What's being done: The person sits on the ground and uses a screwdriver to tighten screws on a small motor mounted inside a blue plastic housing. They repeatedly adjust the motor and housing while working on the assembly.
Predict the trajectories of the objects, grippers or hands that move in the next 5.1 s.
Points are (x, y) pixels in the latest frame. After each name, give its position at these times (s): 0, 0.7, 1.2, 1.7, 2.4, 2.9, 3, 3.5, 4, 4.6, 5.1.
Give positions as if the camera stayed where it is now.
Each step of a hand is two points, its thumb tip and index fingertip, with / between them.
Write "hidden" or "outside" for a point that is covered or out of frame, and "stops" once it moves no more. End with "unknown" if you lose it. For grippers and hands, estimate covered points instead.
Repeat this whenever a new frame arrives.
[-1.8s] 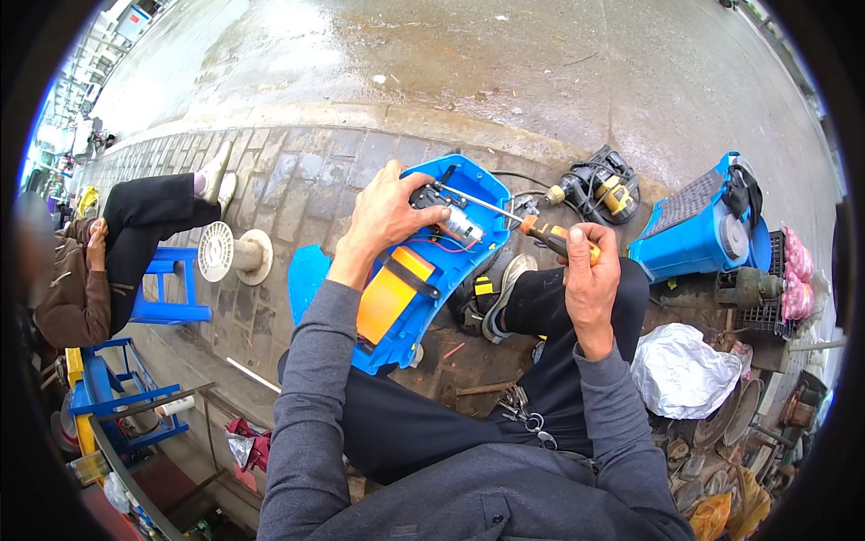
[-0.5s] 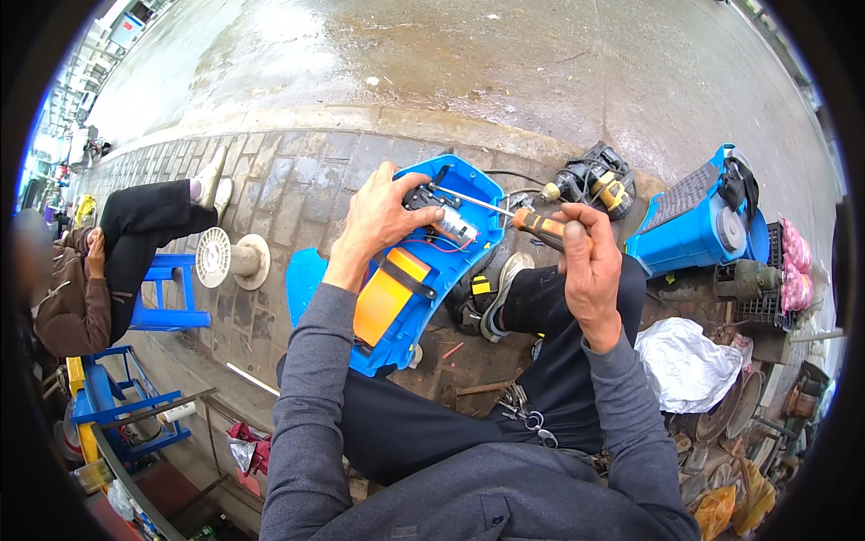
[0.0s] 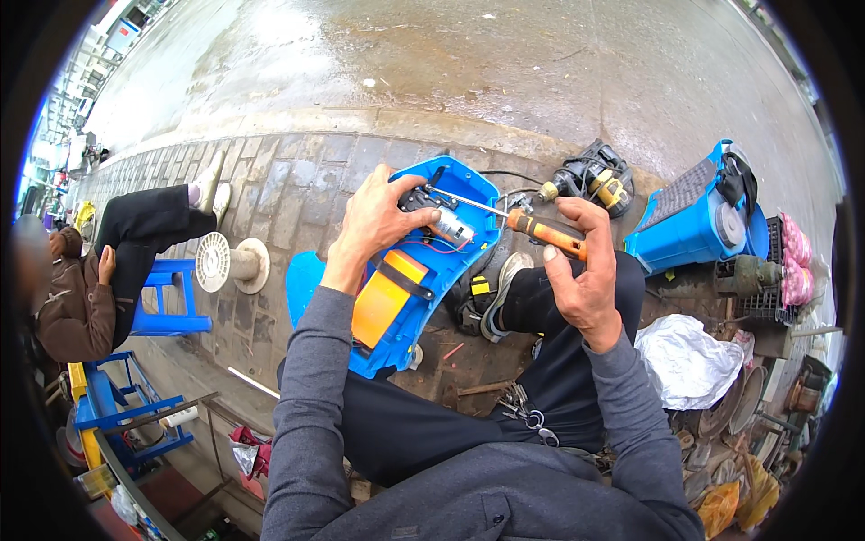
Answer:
orange and black screwdriver: (515, 219) (516, 215) (526, 215) (623, 271) (580, 340) (569, 334) (569, 334) hidden hidden hidden hidden
blue plastic housing with motor and orange battery: (419, 266) (418, 266) (419, 265) (422, 263) (417, 255) (431, 249) (431, 248) (419, 262) (414, 266) stops
small metal wrench: hidden hidden hidden hidden hidden hidden hidden (644, 227) (463, 207) (454, 204) (446, 204)
left hand: (433, 216)/(418, 182) (432, 216)/(418, 183) (432, 215)/(415, 184) (415, 214)/(409, 185) (396, 222)/(398, 189) (420, 226)/(409, 191) (423, 226)/(410, 190) (428, 221)/(415, 186) stops
right hand: (554, 238)/(566, 210) (556, 230)/(559, 203) (577, 219)/(574, 207) (638, 284)/(636, 281) (582, 350)/(582, 341) (592, 365)/(597, 360) (590, 365)/(596, 358) (655, 241)/(644, 237) (482, 219)/(472, 216) (466, 206)/(463, 221) (450, 212)/(449, 216)

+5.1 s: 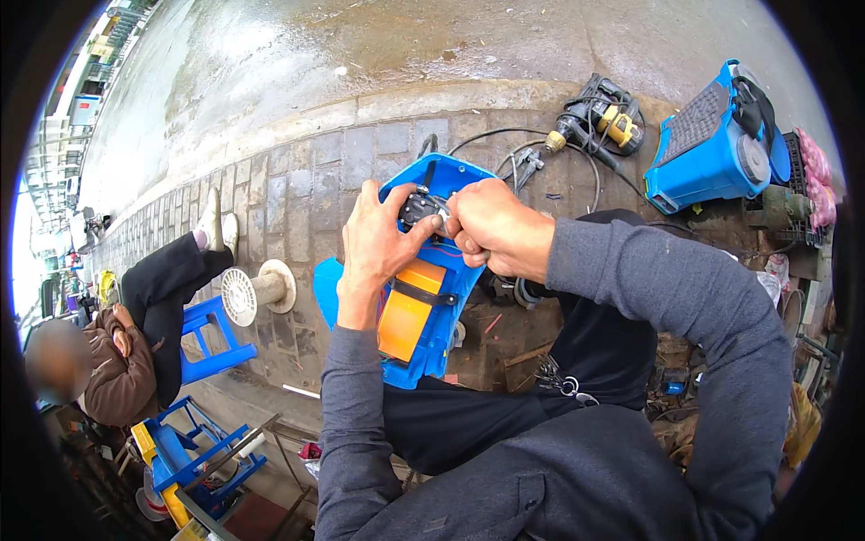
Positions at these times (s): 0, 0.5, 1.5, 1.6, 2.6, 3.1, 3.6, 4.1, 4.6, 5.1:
right hand: (450, 214)/(449, 220) (441, 212)/(438, 218) (453, 215)/(449, 220) (456, 215)/(451, 220) (446, 220)/(454, 217) (439, 224)/(453, 215) (475, 212)/(461, 209) (473, 218)/(458, 214) (467, 216)/(455, 211) (449, 216)/(445, 213)

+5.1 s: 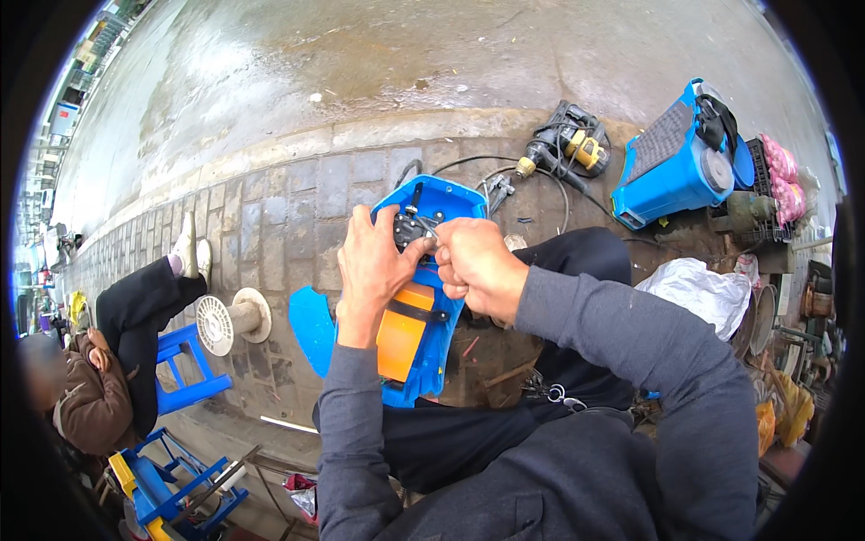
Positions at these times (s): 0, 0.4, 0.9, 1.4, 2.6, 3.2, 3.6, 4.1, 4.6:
right hand: (438, 239)/(434, 236) (465, 237)/(451, 236) (458, 241)/(445, 236) (447, 239)/(438, 242) (446, 242)/(447, 237) (448, 235)/(439, 242) (442, 238)/(435, 235) (437, 232)/(434, 236) (463, 237)/(453, 243)

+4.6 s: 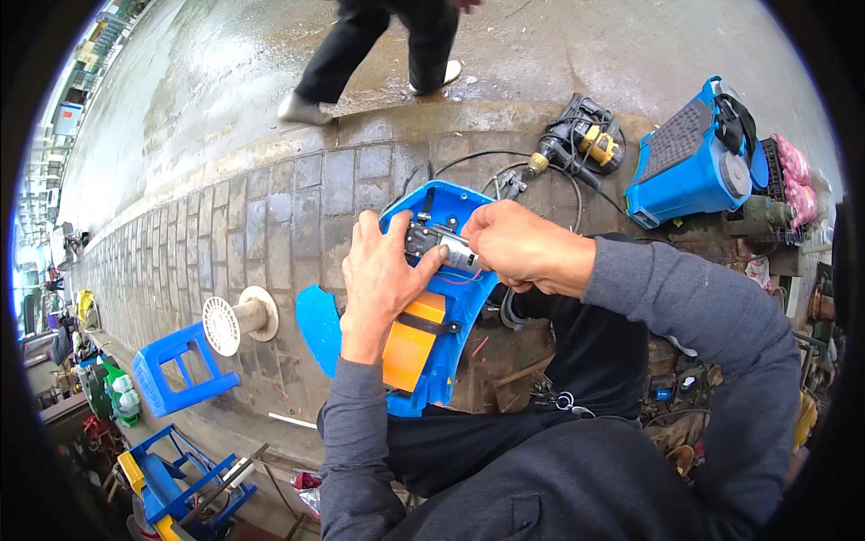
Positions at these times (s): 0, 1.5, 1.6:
left hand: (439, 253)/(405, 216) (442, 227)/(411, 209) (442, 226)/(411, 208)
right hand: (474, 247)/(464, 252) (443, 240)/(458, 235) (441, 239)/(454, 233)

